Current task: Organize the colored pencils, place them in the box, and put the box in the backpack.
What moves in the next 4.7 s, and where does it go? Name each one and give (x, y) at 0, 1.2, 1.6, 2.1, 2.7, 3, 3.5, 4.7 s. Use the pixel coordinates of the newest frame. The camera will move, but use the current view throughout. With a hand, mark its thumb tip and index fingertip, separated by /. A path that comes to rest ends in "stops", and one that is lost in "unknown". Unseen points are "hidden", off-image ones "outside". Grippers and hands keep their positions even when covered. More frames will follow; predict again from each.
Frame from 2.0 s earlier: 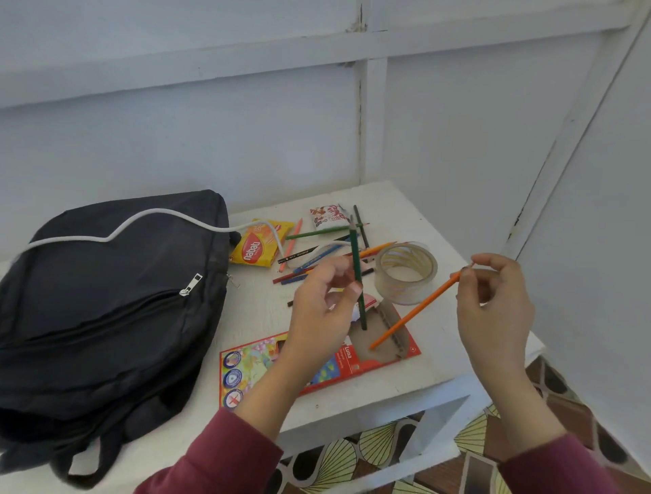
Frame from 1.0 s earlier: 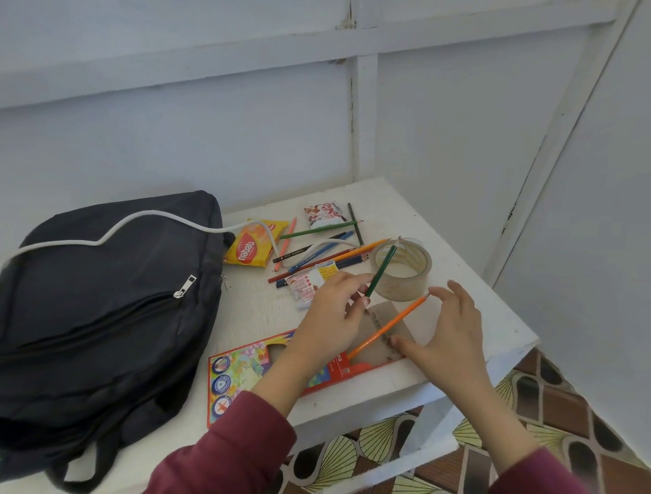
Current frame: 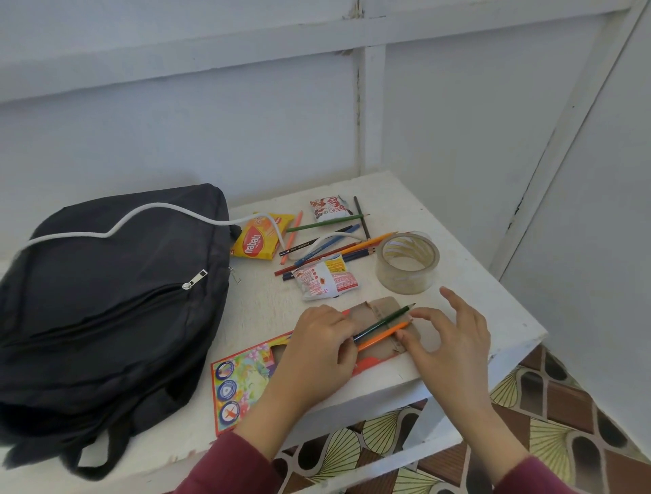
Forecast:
dark green pencil: (374, 327) (369, 347) (367, 347) stops
orange pencil: (378, 337) (368, 351) stops
dark red pencil: (314, 261) (314, 261) (314, 261) (314, 261) (322, 253) (321, 251) (309, 245) (326, 227)
yellow-orange pencil: (361, 245) (361, 245) (361, 245) (361, 245) (358, 246) (358, 246) (360, 247) (385, 251)
red colored pencil box: (312, 366) (312, 362) (311, 352) stops
left hand: (353, 338)/(364, 335) (361, 365)/(362, 340) (359, 363)/(358, 349) (298, 260)/(307, 254) (284, 260)/(289, 260) (284, 254)/(285, 253) (265, 231)/(268, 241) (307, 271)/(317, 265)
right hand: (401, 331)/(407, 315) (405, 343)/(384, 331) (395, 348)/(379, 343) (384, 227)/(376, 220) (383, 237)/(383, 227) (383, 233)/(383, 221) (381, 236)/(380, 228) (403, 223)/(404, 211)

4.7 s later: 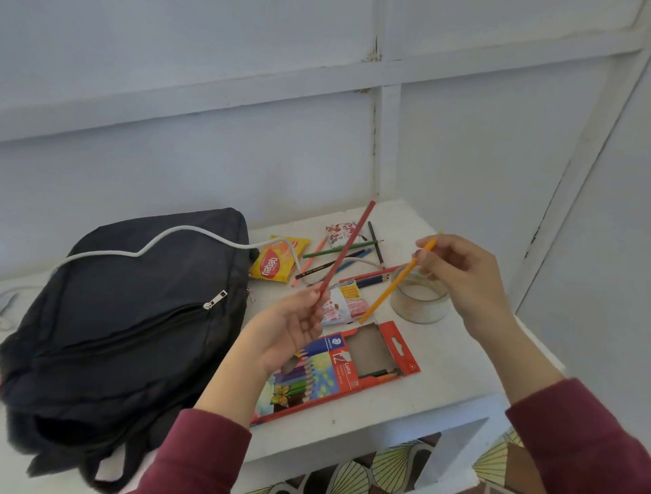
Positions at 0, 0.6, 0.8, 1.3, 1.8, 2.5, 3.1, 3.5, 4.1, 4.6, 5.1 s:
dark red pencil: (343, 255) (339, 275) (344, 285) (351, 285) (392, 309) (395, 343) (384, 355) (372, 357) (367, 364) (366, 354) (365, 345)
yellow-orange pencil: (399, 280) (403, 329) (405, 333) (404, 346) (376, 367) stops
left hand: (323, 296)/(332, 290) (351, 319)/(353, 312) (352, 326)/(349, 318) (352, 329)/(350, 319) (365, 344)/(371, 324) (366, 356)/(358, 360) (369, 367)/(376, 352) (367, 363)/(368, 355) (378, 379)/(376, 358) (371, 353)/(373, 347) (340, 264)/(348, 261)
right hand: (417, 253)/(418, 241) (425, 300)/(440, 279) (402, 328)/(446, 282) (415, 349)/(455, 314) (409, 368)/(397, 357) (410, 368)/(397, 353) (412, 367)/(400, 345) (406, 370)/(401, 342) (402, 370)/(387, 364) (410, 330)/(393, 316) (402, 251)/(397, 253)

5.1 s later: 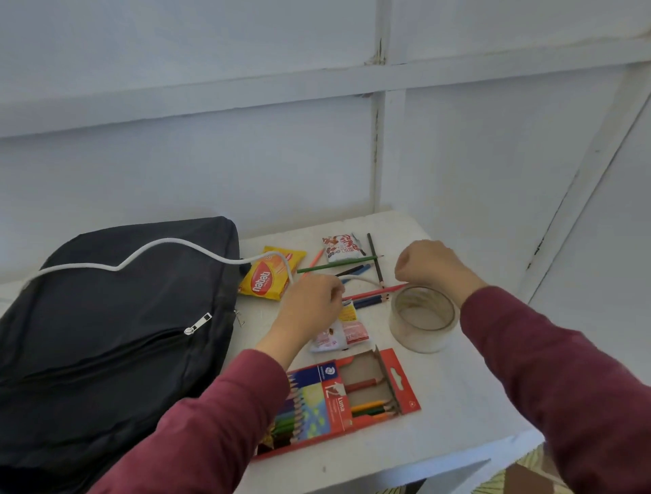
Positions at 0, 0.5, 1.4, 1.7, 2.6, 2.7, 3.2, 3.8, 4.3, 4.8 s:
pink pencil: (374, 292) (369, 293) (412, 290) (428, 363) (407, 371) (402, 368) (376, 384) (364, 402) stops
dark blue pencil: (363, 304) (353, 303) (329, 275) (340, 278) (392, 316) (395, 328) (393, 358) (372, 378) (362, 393) (360, 394)
red colored pencil box: (314, 402) (314, 402) (314, 402) (314, 402) (314, 402) (314, 402) (307, 411) stops
left hand: (336, 285)/(345, 281) (334, 297)/(334, 295) (316, 291)/(317, 288) (332, 305)/(336, 300) (372, 340)/(378, 330) (372, 347)/(379, 335) (364, 370)/(375, 361) (355, 396)/(362, 368) (354, 402)/(360, 391) (352, 395)/(350, 393)
right hand: (404, 271)/(398, 272) (404, 282)/(398, 280) (466, 305)/(463, 301) (469, 334)/(462, 341) (432, 350)/(456, 340) (412, 362)/(443, 336) (406, 393)/(410, 377) (395, 401)/(373, 392) (383, 400)/(375, 373) (387, 393)/(373, 391)

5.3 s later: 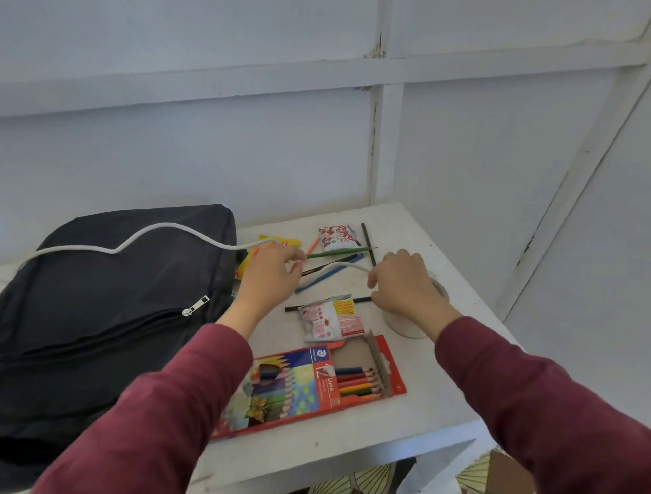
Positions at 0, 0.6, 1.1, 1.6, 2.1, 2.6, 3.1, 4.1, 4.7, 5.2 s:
dark purple pencil: (333, 304) (331, 280) (375, 303) (404, 337) (391, 344) (385, 338) (381, 361) (349, 374) stops
black pencil: (322, 267) (317, 260) (322, 265) (327, 264) (326, 255) (371, 299) (377, 347) (347, 369) stops
red colored pencil box: (304, 385) (304, 385) (304, 385) (304, 385) (304, 385) (298, 390) (298, 390) (295, 398) (296, 398) (302, 392)
left hand: (297, 261)/(305, 255) (281, 265)/(294, 261) (305, 266)/(306, 268) (307, 267)/(309, 267) (327, 271)/(332, 265) (356, 321)/(359, 312) (353, 348)/(359, 346) (346, 380)/(345, 366) (339, 352)/(347, 346) (312, 253)/(322, 253)
right hand: (373, 282)/(367, 276) (358, 266)/(361, 267) (413, 278)/(414, 272) (443, 310)/(461, 301) (439, 323)/(454, 318) (380, 363)/(434, 307) (400, 371)/(417, 346) (371, 382)/(368, 360) (374, 365)/(363, 354) (382, 251)/(388, 250)

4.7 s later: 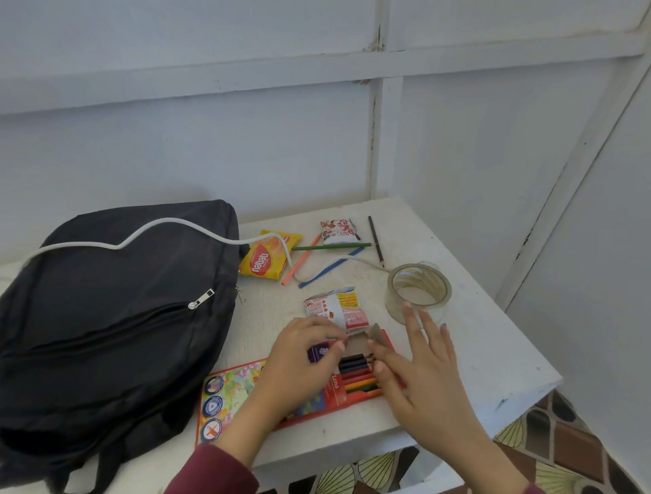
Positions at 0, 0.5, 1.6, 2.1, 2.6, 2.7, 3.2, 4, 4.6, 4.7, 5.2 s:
light blue pencil: (331, 267) (331, 267) (345, 234) (311, 239) (344, 291) (347, 291) (391, 310) (376, 339) (358, 340) (351, 341) (351, 351)
dark brown pencil: (376, 241) (376, 239) (398, 222) (396, 263) (389, 324) (386, 323) (393, 329) (353, 353) stops
left hand: (345, 341)/(352, 336) (315, 246)/(325, 246) (319, 254)/(325, 252) (316, 267)/(319, 259) (339, 315)/(345, 312) (340, 315)/(347, 311) (363, 327)/(368, 318) (340, 355)/(341, 346) (334, 365)/(351, 331) (337, 366)/(351, 331) (338, 366)/(353, 339)
right hand: (379, 353)/(368, 343) (384, 243)/(390, 242) (403, 199)/(407, 197) (423, 228)/(442, 207) (420, 299)/(441, 287) (397, 309)/(433, 284) (386, 356)/(435, 313) (396, 360)/(412, 334) (384, 362)/(389, 336) (379, 361)/(376, 339) (374, 360)/(369, 346)

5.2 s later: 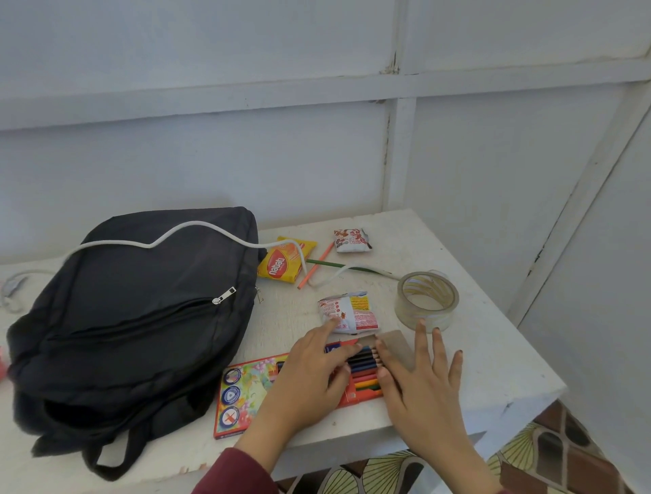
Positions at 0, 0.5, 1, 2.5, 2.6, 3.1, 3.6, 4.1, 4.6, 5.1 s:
salmon pencil: (316, 265) (316, 265) (322, 255) (314, 269) (314, 271) (320, 280) (374, 306) (398, 311) (393, 343) (392, 351)
green pencil: (350, 267) (350, 267) (350, 267) (334, 246) (345, 235) (408, 327) (418, 342) (411, 344) (408, 349) (396, 358)
left hand: (349, 362)/(364, 339) (349, 358)/(357, 340) (312, 262)/(315, 254) (305, 282)/(312, 278) (304, 285)/(310, 279) (331, 313)/(336, 305) (365, 337)/(371, 336) (372, 334)/(381, 328) (361, 350)/(367, 346) (362, 371)/(364, 357)
right hand: (383, 359)/(378, 348) (388, 350)/(380, 348) (396, 239)/(386, 240) (372, 240)/(371, 245) (385, 224)/(381, 228) (461, 290)/(453, 297) (466, 306)/(468, 316) (462, 315)/(454, 315) (436, 324)/(455, 319) (419, 346)/(435, 347)

